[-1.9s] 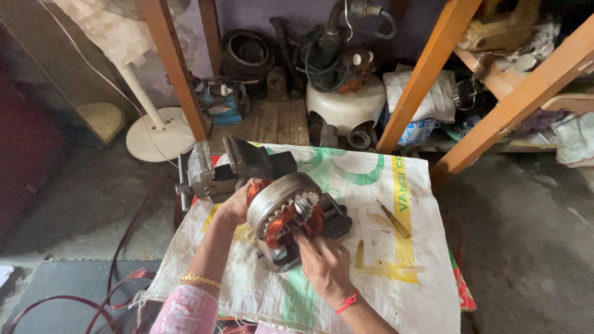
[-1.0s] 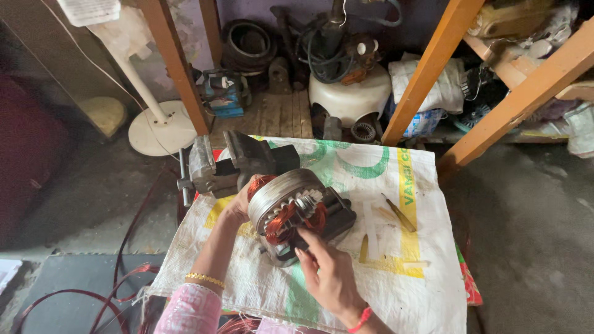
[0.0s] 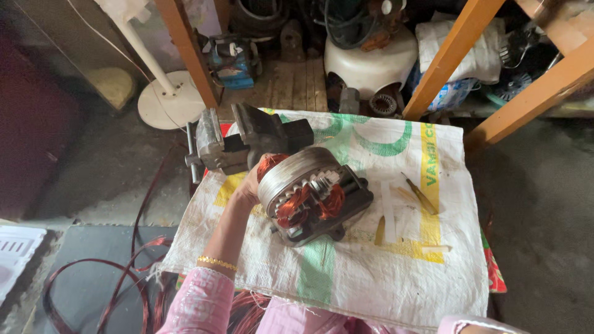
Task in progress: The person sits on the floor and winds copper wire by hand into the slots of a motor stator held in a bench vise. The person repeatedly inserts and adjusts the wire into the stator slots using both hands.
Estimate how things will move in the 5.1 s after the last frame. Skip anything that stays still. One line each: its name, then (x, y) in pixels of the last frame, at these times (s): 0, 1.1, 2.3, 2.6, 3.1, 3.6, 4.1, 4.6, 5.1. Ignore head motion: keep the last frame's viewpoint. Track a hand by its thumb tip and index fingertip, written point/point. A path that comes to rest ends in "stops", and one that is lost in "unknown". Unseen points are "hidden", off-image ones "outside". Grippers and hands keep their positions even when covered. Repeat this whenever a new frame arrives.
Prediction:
small flat wooden stick: (380, 230) (380, 230) (379, 228) (301, 211) (308, 205) (309, 206) (309, 207) (310, 207) hidden
left hand: (286, 187)/(299, 166) (285, 171)/(296, 157) (286, 184)/(295, 156) (291, 179)/(298, 159) (288, 180)/(297, 157) (285, 167)/(295, 154) stops
right hand: (446, 296)/(451, 269) (292, 232)/(301, 230) (375, 225)/(380, 225) (314, 222)/(313, 214) (305, 216)/(304, 195) (300, 222)/(300, 221) (321, 221)/(313, 202) (324, 234)/(312, 207) (313, 208)/(309, 199)

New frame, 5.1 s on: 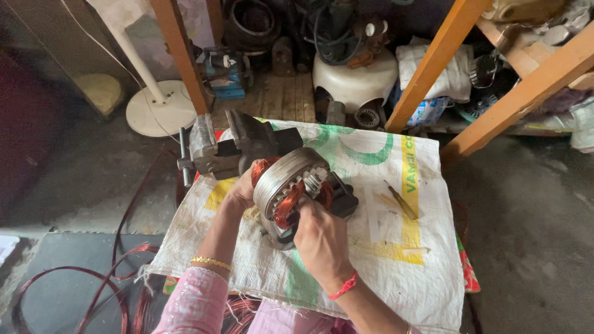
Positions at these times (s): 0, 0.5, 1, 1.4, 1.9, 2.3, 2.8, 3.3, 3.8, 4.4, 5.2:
small flat wooden stick: hidden hidden hidden hidden (305, 203) (306, 207) (307, 212) (308, 217) (307, 210) (305, 202) hidden
right hand: (306, 209)/(302, 201) (305, 211)/(300, 200) (311, 208)/(304, 199) (305, 214)/(300, 206) (324, 231)/(314, 209) (302, 210)/(298, 199) (306, 217)/(298, 198) (321, 235)/(314, 223) (308, 213)/(309, 208) (315, 214)/(316, 206) (310, 207)/(309, 213)

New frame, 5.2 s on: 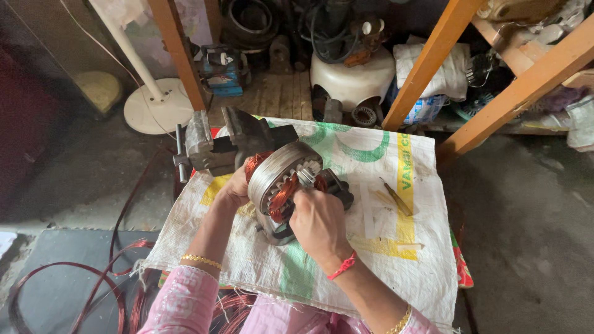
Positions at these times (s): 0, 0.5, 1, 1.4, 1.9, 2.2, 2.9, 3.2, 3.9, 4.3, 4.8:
right hand: (302, 203)/(301, 208) (308, 204)/(302, 202) (303, 204)/(303, 200) (315, 216)/(304, 207) (297, 205)/(294, 200) (294, 202)/(296, 213) (308, 203)/(304, 201) (317, 219)/(308, 214) (298, 204)/(293, 195) (297, 207)/(300, 212) (311, 210)/(303, 205)

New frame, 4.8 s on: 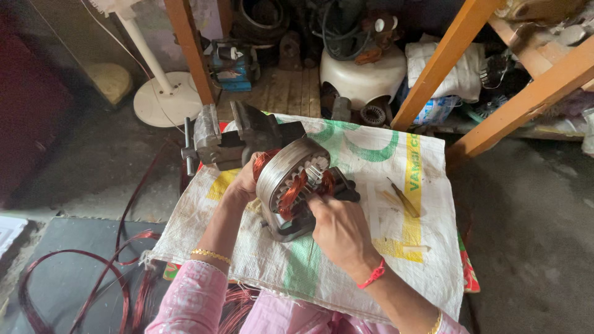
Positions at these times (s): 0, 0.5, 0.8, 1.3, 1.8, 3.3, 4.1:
small flat wooden stick: (307, 192) (308, 201) (309, 202) (314, 207) hidden hidden hidden
right hand: (321, 208)/(312, 202) (329, 224)/(318, 210) (331, 227)/(322, 217) (327, 227)/(319, 215) (308, 203)/(303, 196) (312, 206)/(306, 192) (313, 197)/(306, 193)

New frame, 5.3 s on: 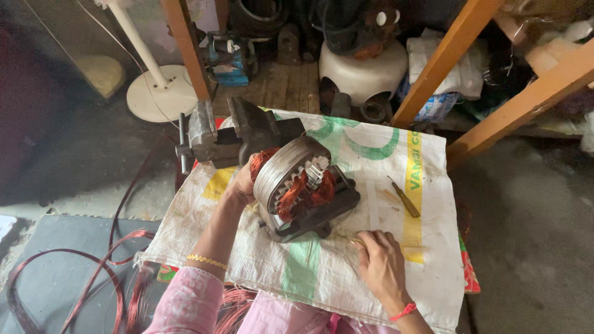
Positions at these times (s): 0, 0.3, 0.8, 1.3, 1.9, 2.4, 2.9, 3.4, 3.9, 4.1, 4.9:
right hand: (357, 242)/(357, 232) (295, 223)/(300, 204) (305, 216)/(307, 191) (308, 209)/(307, 197) (309, 206)/(314, 200) (311, 210)/(309, 201) (313, 214)/(310, 202) (303, 213)/(294, 187) (309, 222)/(302, 195) (309, 212)/(300, 191) (310, 212)/(308, 208)

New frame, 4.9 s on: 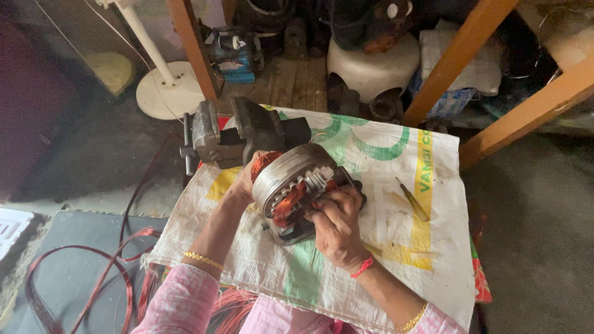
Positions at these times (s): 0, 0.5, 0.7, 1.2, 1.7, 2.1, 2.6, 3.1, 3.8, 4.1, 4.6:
small flat wooden stick: (373, 249) (373, 249) (373, 249) (373, 249) (373, 249) (373, 249) (373, 249) (373, 249) (360, 240) hidden hidden
left hand: (285, 172)/(291, 164) (284, 170)/(293, 165) (280, 164)/(291, 162) (283, 169)/(293, 164) (284, 166)/(296, 159) (279, 178)/(295, 158) (280, 179)/(295, 157) (276, 184)/(287, 154) (282, 175)/(292, 155) stops
right hand: (312, 215)/(309, 211) (310, 214)/(308, 204) (310, 219)/(309, 207) (307, 220)/(310, 217) (305, 204)/(308, 195) (307, 201)/(312, 196) (309, 189)/(321, 190) (359, 231)/(370, 216) (363, 241)/(362, 233) (310, 207)/(306, 198) (300, 202)/(303, 196)

